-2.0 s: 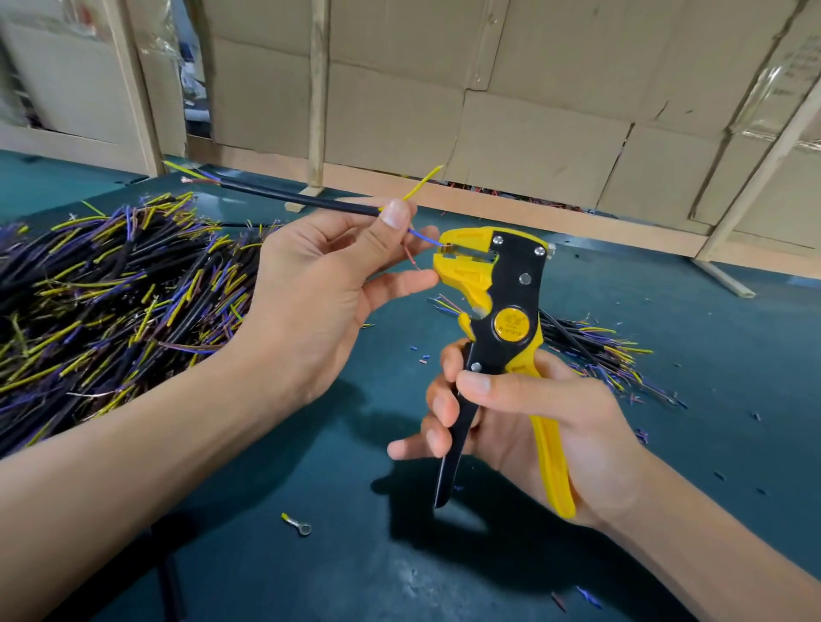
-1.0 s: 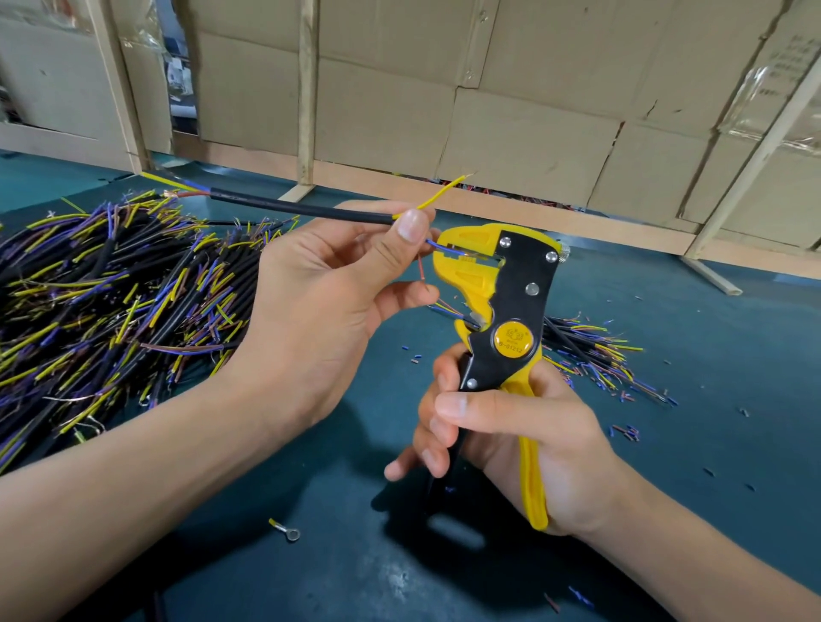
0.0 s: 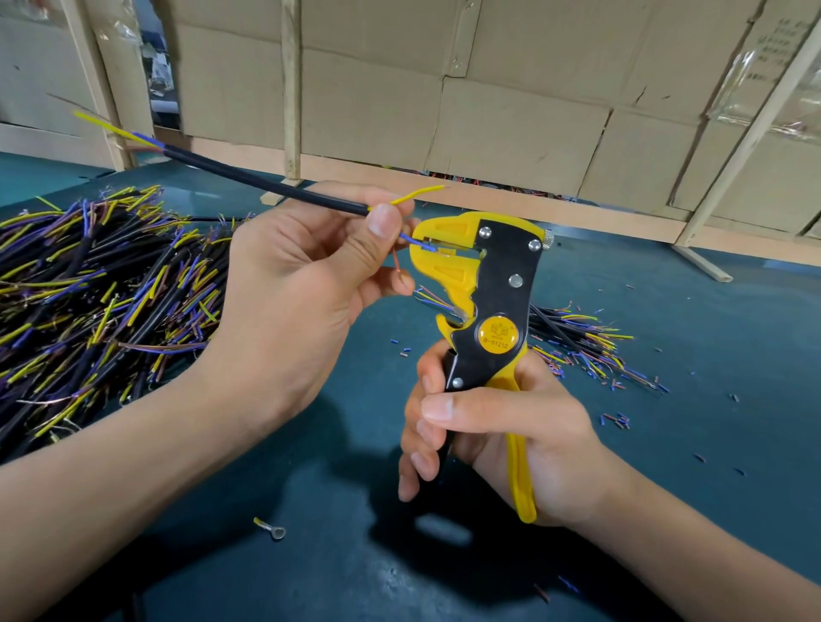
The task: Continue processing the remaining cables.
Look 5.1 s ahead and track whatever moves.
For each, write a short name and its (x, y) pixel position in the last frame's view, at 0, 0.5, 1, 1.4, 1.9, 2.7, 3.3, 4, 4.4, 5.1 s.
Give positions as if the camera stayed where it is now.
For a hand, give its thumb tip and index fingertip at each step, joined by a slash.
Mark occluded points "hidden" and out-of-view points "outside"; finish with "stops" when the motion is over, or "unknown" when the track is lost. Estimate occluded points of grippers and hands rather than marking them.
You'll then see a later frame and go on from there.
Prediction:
yellow and black wire stripper: (496, 336) (495, 332) (492, 330) (499, 325) (499, 327) (514, 326) (551, 293) (495, 327) (490, 327) (497, 329)
short black three-core cable: (276, 187) (243, 194) (276, 191) (276, 204) (269, 208) (264, 217) (259, 191) (292, 240) (292, 259) (296, 260)
left hand: (388, 215)/(402, 212) (378, 199)/(386, 216) (414, 216)/(404, 244) (413, 224)/(415, 236) (408, 221)/(409, 226) (414, 222)/(418, 225) (360, 173)/(383, 192) (396, 216)/(408, 213) (397, 241)/(404, 224) (400, 240)/(409, 221)
right hand: (419, 410)/(422, 399) (419, 400)/(419, 384) (422, 397)/(418, 380) (431, 392)/(424, 371) (425, 392)/(424, 378) (442, 404)/(461, 402) (478, 340)/(500, 366) (420, 381)/(422, 389) (419, 385)/(425, 392) (423, 384)/(441, 401)

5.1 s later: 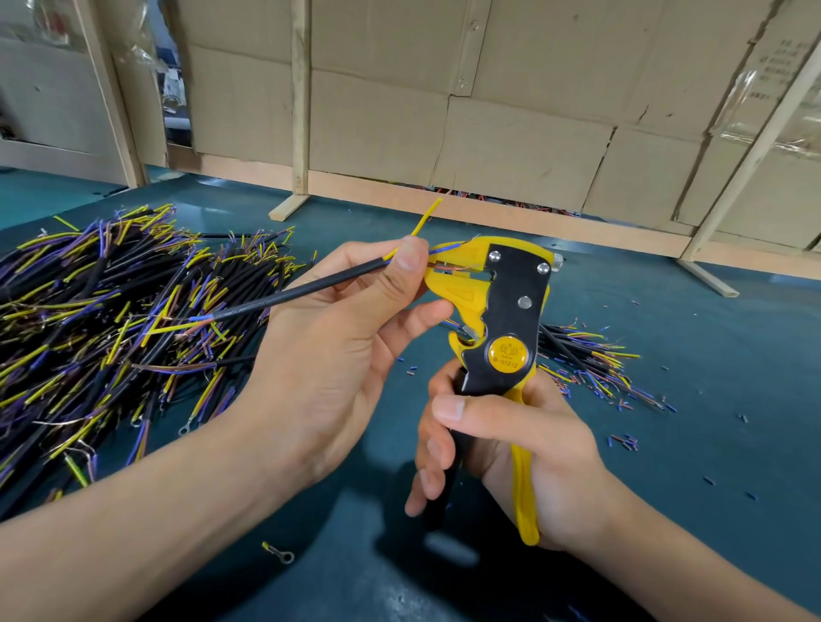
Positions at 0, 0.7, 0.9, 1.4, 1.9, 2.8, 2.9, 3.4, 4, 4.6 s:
yellow and black wire stripper: (504, 355) (506, 356) (509, 358) (506, 347) (578, 292) (560, 291) (537, 326) (592, 275) (610, 275) (521, 315)
short black three-core cable: (308, 289) (302, 287) (300, 289) (296, 273) (437, 316) hidden hidden hidden hidden hidden
short black three-core cable: hidden hidden hidden hidden hidden (316, 335) (317, 345) (439, 312) (474, 331) (410, 321)
left hand: (410, 270)/(418, 249) (409, 253)/(420, 261) (414, 257)/(424, 262) (388, 240)/(419, 260) (472, 368)/(446, 398) (309, 337)/(280, 320) (298, 345)/(290, 333) (409, 322)/(439, 312) (460, 331)/(477, 336) (413, 283)/(424, 269)
right hand: (432, 410)/(449, 427) (428, 410)/(436, 423) (426, 402)/(444, 440) (454, 407)/(465, 431) (507, 307)/(516, 329) (588, 330)/(578, 303) (571, 354)/(561, 332) (516, 306)/(530, 315) (508, 322)/(529, 307) (442, 364)/(443, 359)

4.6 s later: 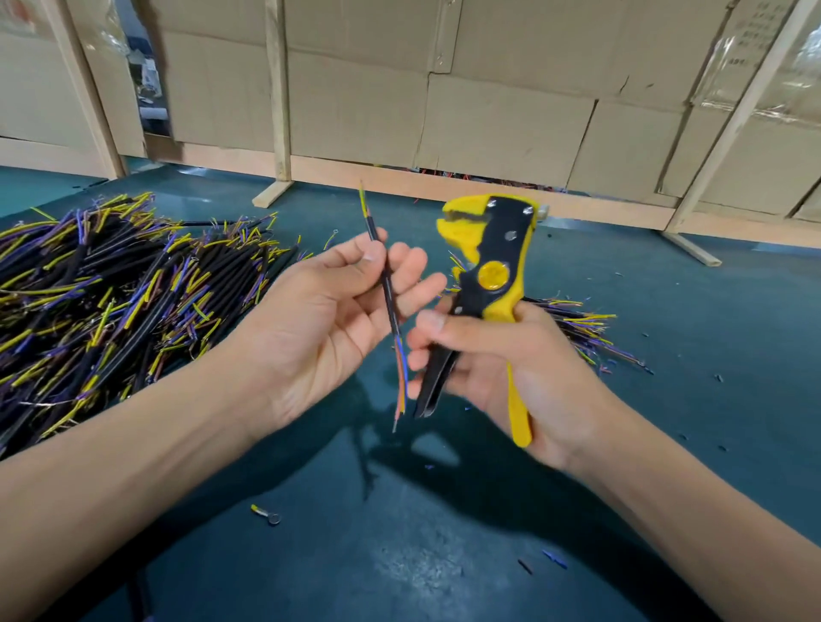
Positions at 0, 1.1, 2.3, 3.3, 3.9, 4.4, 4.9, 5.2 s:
yellow and black wire stripper: (493, 280) (497, 295) (478, 309) (481, 310) (489, 311) (491, 311) (512, 292) (525, 303)
short black three-core cable: (387, 292) (407, 260) (294, 160) (277, 144) (268, 138) (263, 140) (291, 135) (315, 149)
left hand: (388, 254)/(399, 240) (417, 321)/(422, 334) (384, 226)/(381, 217) (390, 229)/(363, 224) (391, 222)/(361, 219) (398, 222)/(367, 222) (398, 237)/(377, 226) (389, 284)/(371, 254)
right hand: (418, 331)/(419, 327) (440, 361)/(451, 340) (412, 390)/(408, 359) (418, 392)/(415, 367) (421, 382)/(445, 393) (423, 384)/(446, 395) (439, 342)/(505, 375) (496, 379)/(535, 385)

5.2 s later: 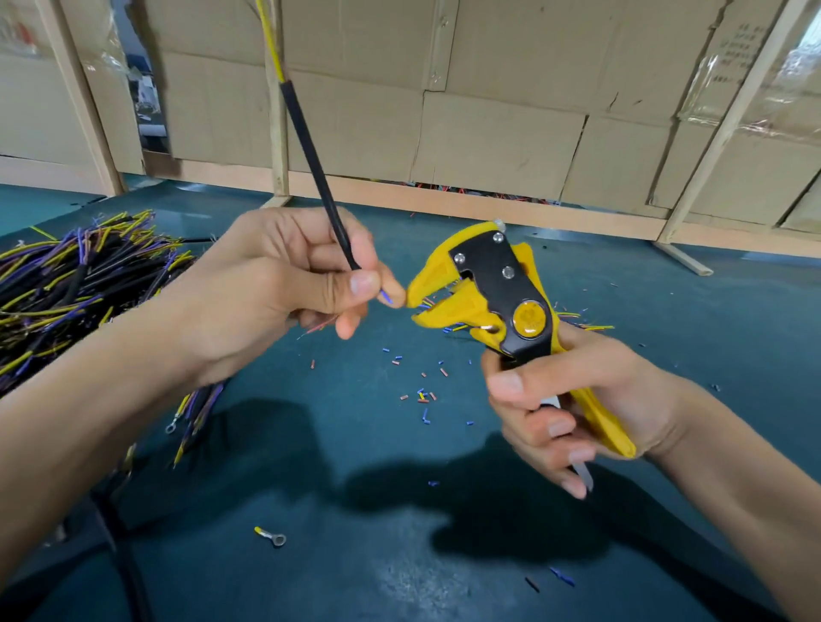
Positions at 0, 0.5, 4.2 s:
yellow and black wire stripper: (526, 321) (498, 304) (482, 333)
short black three-core cable: (318, 173) (336, 256) (262, 300)
left hand: (391, 303)/(373, 274) (407, 288)/(430, 294) (384, 244)/(384, 232)
right hand: (499, 396)/(537, 401) (431, 341)/(430, 344) (401, 402)/(411, 389)

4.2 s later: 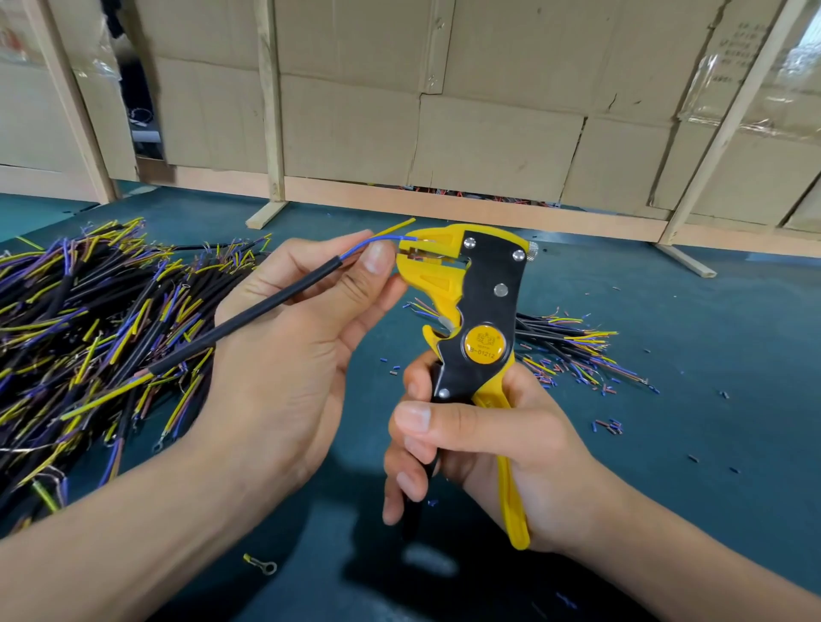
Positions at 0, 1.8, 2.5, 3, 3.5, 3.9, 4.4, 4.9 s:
yellow and black wire stripper: (482, 346) (492, 349) (495, 351) (504, 334) (633, 266) (664, 260) (615, 266) (584, 267)
short black three-core cable: (250, 314) (252, 322) (253, 326) (254, 330) (329, 255) (512, 312) hidden hidden
short black three-core cable: hidden hidden hidden hidden hidden (326, 272) (317, 281) (431, 262)
right hand: (398, 421)/(409, 407) (407, 433)/(429, 414) (421, 443)/(445, 429) (452, 438)/(471, 416) (533, 294)/(571, 302) (586, 291)/(604, 297) (552, 303)/(564, 311) (502, 296)/(524, 304)

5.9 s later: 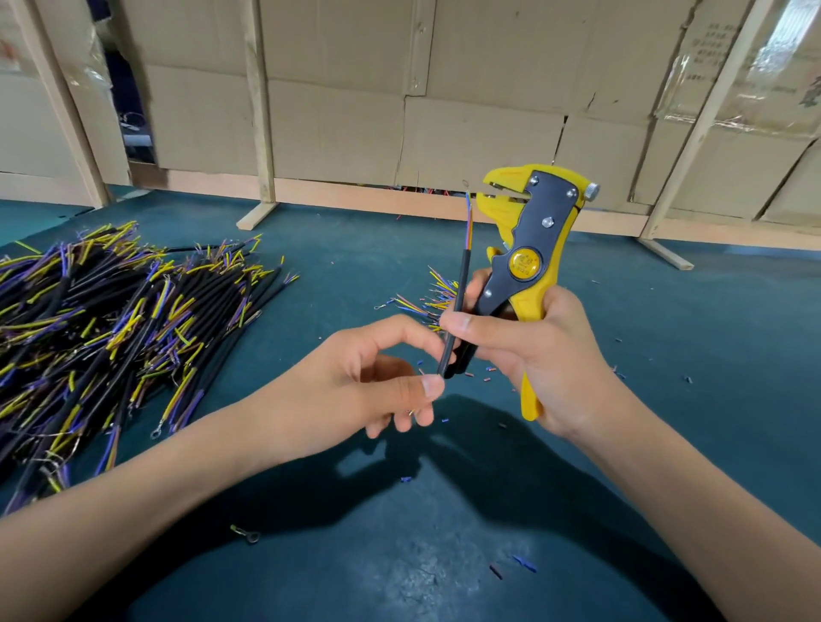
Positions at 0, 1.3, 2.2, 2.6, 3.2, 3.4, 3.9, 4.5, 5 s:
yellow and black wire stripper: (525, 265) (526, 262) (498, 272) (514, 266) (524, 259) (540, 253) (493, 274) (463, 302) (440, 322)
short black three-core cable: (460, 295) (457, 309) (442, 333) (457, 323) (464, 311) (475, 302) (436, 330) (251, 242) (255, 248)
left hand: (439, 388)/(446, 373) (433, 414)/(450, 410) (425, 442)/(436, 463) (429, 422)/(423, 462) (409, 407)/(408, 434) (403, 374)/(419, 401) (431, 405)/(430, 406) (319, 239)/(329, 245) (335, 249)/(346, 239)
right hand: (451, 321)/(468, 304) (454, 325)/(453, 290) (443, 350)/(428, 311) (453, 336)/(445, 299) (461, 324)/(457, 289) (471, 313)/(471, 278) (432, 343)/(435, 307) (415, 340)/(407, 353) (383, 364)/(368, 374)

